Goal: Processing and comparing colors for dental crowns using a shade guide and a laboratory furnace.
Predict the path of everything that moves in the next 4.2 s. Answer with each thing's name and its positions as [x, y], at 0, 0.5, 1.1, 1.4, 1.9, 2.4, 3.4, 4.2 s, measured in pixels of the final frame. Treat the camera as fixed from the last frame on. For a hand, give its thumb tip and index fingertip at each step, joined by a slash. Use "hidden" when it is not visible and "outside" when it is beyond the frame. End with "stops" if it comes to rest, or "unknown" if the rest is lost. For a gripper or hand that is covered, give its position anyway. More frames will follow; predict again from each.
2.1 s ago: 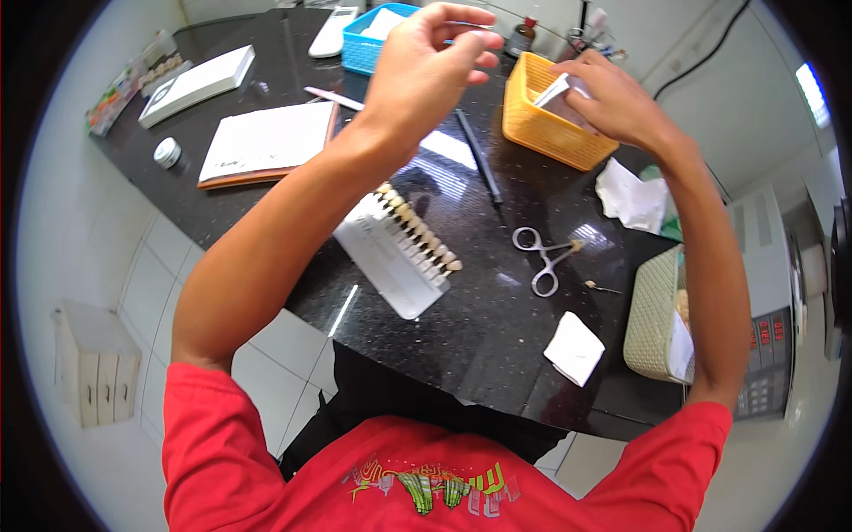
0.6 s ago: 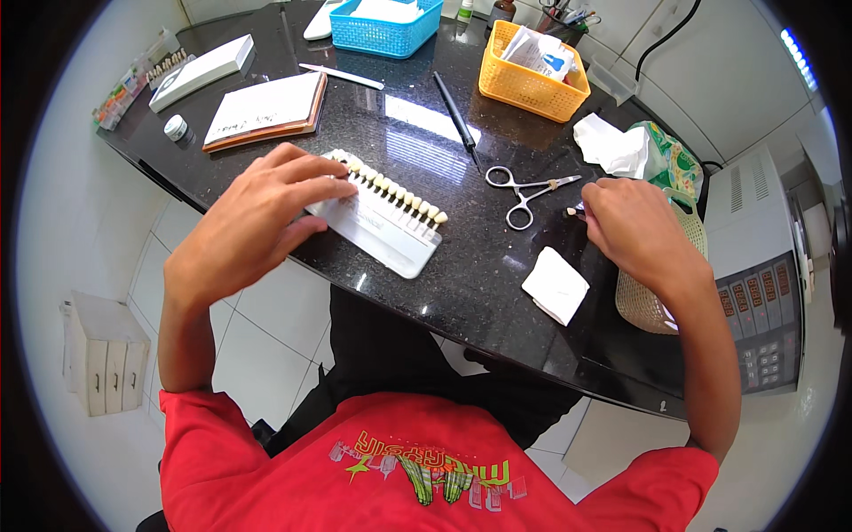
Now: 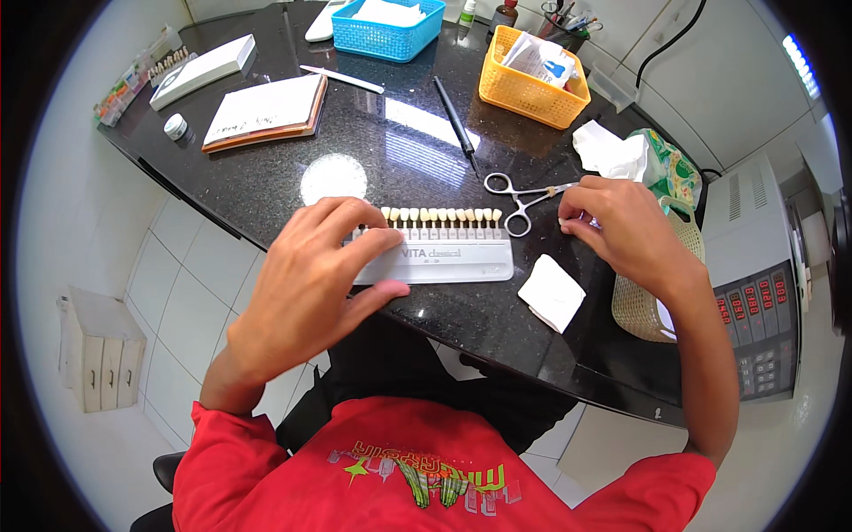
grey VITA classical shade guide: [433, 254] [454, 244] [458, 251] [460, 253] [465, 255] [466, 257] [464, 255] [455, 247]
left hand: [395, 292]/[396, 243] [407, 255]/[381, 183] [418, 302]/[415, 268] [419, 302]/[415, 271] [434, 316]/[417, 282] [434, 315]/[419, 284] [426, 310]/[412, 278] [408, 348]/[413, 332]
right hand: [571, 226]/[578, 218] [551, 208]/[565, 206] [410, 196]/[420, 189] [411, 198]/[421, 195] [424, 194]/[431, 196] [423, 196]/[429, 196] [635, 347]/[650, 310] [628, 381]/[639, 385]

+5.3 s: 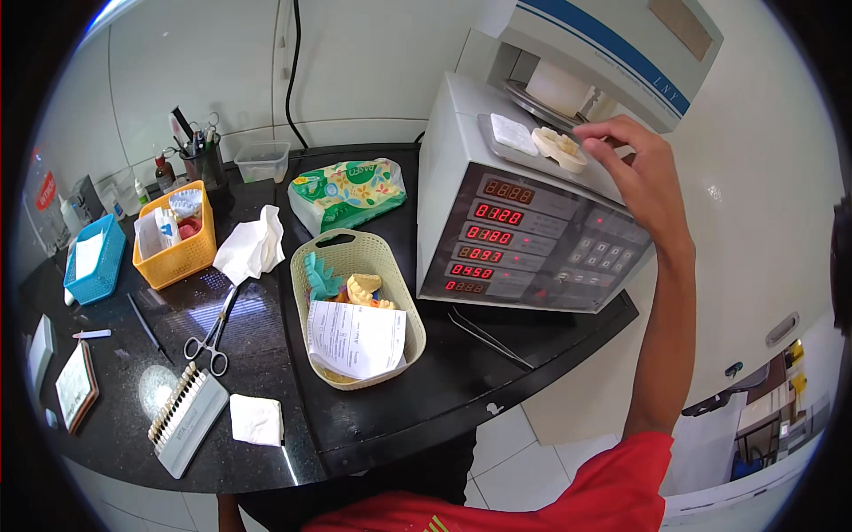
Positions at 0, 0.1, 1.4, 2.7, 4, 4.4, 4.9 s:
tooth shade tab: [156, 431] [156, 431] [156, 431] [160, 428] [134, 397] [137, 405] [196, 461]
three-tooth beige dental bridge: [568, 142] [566, 142] hidden hidden [150, 410] [182, 463] outside
left hand: [298, 459]/[293, 443] [300, 458]/[295, 442] outside [182, 508]/[186, 500] [132, 414]/[151, 402] unknown
right hand: [599, 138]/[594, 131] [583, 138]/[577, 131] [485, 166]/[480, 136] [179, 416]/[165, 409] [153, 394]/[150, 381] [158, 405]/[151, 391] [212, 447]/[210, 448]

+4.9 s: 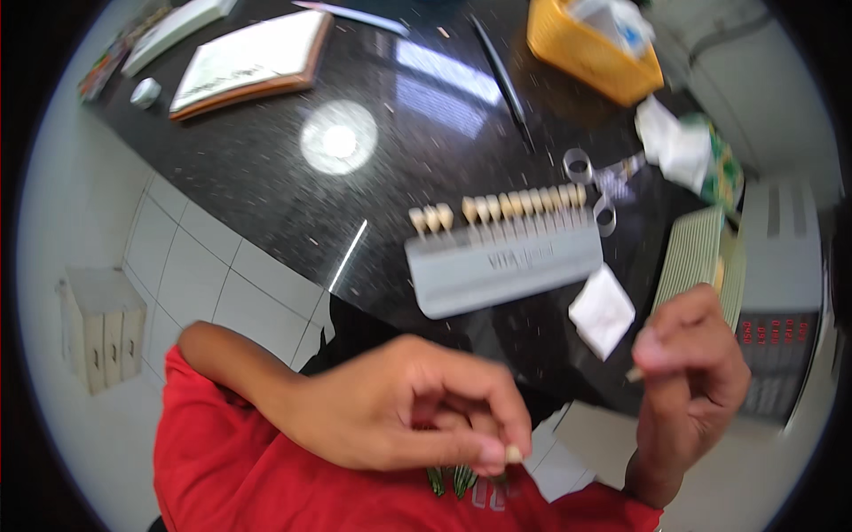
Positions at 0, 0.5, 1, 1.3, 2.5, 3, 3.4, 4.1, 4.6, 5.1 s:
tooth shade tab: [635, 375] [530, 434] [532, 418] [535, 419] hidden [530, 167] [466, 186] [457, 195] [469, 196] [470, 205]
three-tooth beige dental bridge: [513, 455] [522, 415] [521, 411] [527, 417] hidden hidden hidden hidden hidden hidden
left hand: [485, 457]/[514, 451] [519, 415]/[522, 408] [515, 412]/[521, 404] [521, 417]/[527, 409] [503, 468]/[517, 466] [440, 334]/[462, 332] [452, 322]/[461, 309] [456, 317]/[463, 307] [456, 323]/[463, 310] [450, 316]/[464, 308]
right hand: [640, 356]/[638, 356] [541, 435]/[546, 427] [543, 414]/[556, 398] [543, 416]/[563, 395] [614, 447]/[610, 446] [515, 203]/[513, 178] [488, 216]/[476, 178] [457, 185]/[454, 165] [477, 167]/[474, 162] [473, 166]/[476, 162]

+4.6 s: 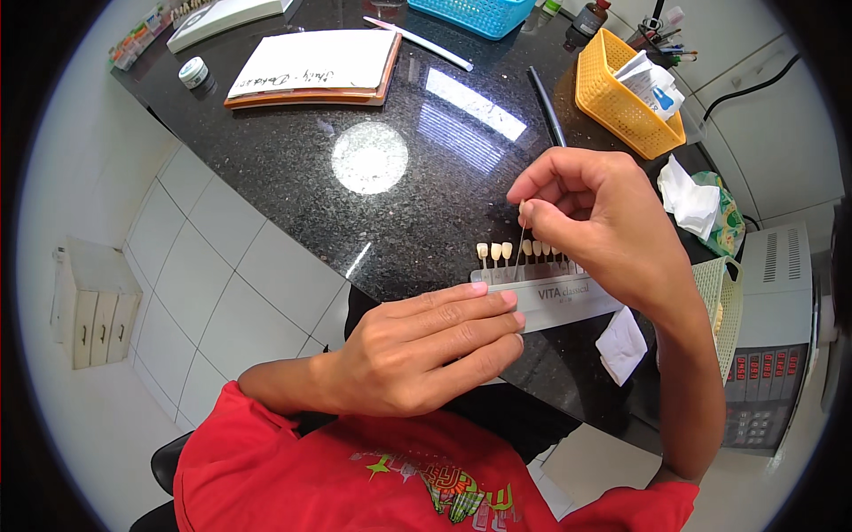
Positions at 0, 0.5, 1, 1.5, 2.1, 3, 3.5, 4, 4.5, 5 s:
grey VITA classical shade guide: [547, 291] [546, 290] [546, 290] [542, 292] [529, 251] stops
tooth shade tab: [520, 237] [521, 246] [519, 244] [515, 254] [520, 239] [520, 239] [520, 239] hidden hidden hidden
three-tooth beige dental bridge: hidden hidden hidden hidden [661, 355] [686, 390] [689, 391] [782, 394] [811, 359] [809, 360]
left hand: [498, 348]/[508, 336] [493, 342]/[509, 335] [499, 336]/[511, 328] [489, 329]/[509, 322] [660, 365]/[654, 322] [687, 403]/[683, 382] [689, 402]/[687, 381] [639, 385]/[677, 345] [589, 334]/[603, 298] [587, 334]/[599, 319]
right hand: [533, 213]/[527, 207] [529, 212]/[529, 207] [526, 216]/[523, 209] [536, 238]/[523, 232] [666, 363]/[678, 328] [683, 392]/[692, 374] [682, 399]/[697, 376] [781, 403]/[788, 398] [812, 369]/[813, 362] [808, 372]/[809, 363]

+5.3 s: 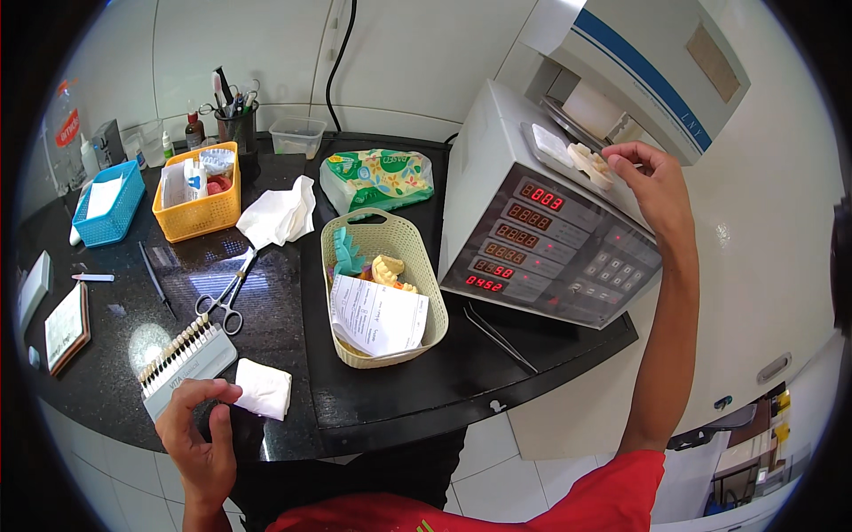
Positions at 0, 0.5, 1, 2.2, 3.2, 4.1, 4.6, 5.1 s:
small white double dental crown: hidden [586, 146] [587, 146] [350, 495] [359, 494] [352, 484] [354, 477] [353, 477]
left hand: [221, 402]/[218, 389] [222, 403]/[222, 392] [222, 403]/[225, 394] [347, 505]/[337, 490] [360, 504]/[349, 489] [343, 491]/[348, 475] stops
right hand: [611, 160]/[607, 157] [590, 144]/[592, 143] [595, 139]/[598, 140] [354, 506]/[356, 486] [361, 502]/[367, 484] [354, 495]/[361, 477] [357, 485]/[364, 466] [357, 486]/[368, 467]

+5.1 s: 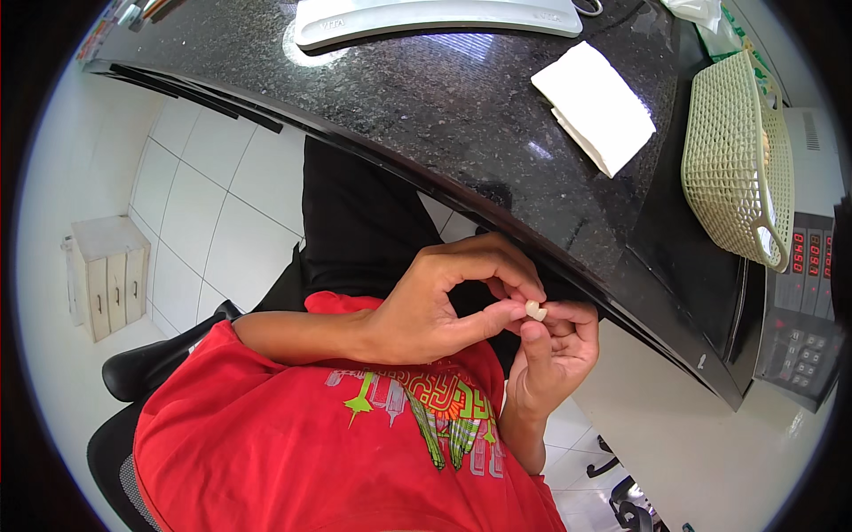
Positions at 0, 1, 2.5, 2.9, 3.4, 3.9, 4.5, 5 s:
small white double dental crown: [535, 311] [532, 314] [531, 322] [567, 324] [631, 326] [626, 326] hidden hidden
left hand: [520, 315]/[530, 302] [516, 317]/[527, 301] [520, 330]/[524, 310] [515, 318]/[529, 315] [608, 335]/[638, 306] [590, 330]/[629, 243] [612, 331]/[670, 214] outside
right hand: [531, 327]/[553, 309] [529, 325]/[548, 315] [527, 332]/[545, 312] [515, 328]/[534, 313] [614, 324]/[647, 315] [619, 333]/[670, 313] [618, 348]/[646, 321] [748, 26]/[732, 3]

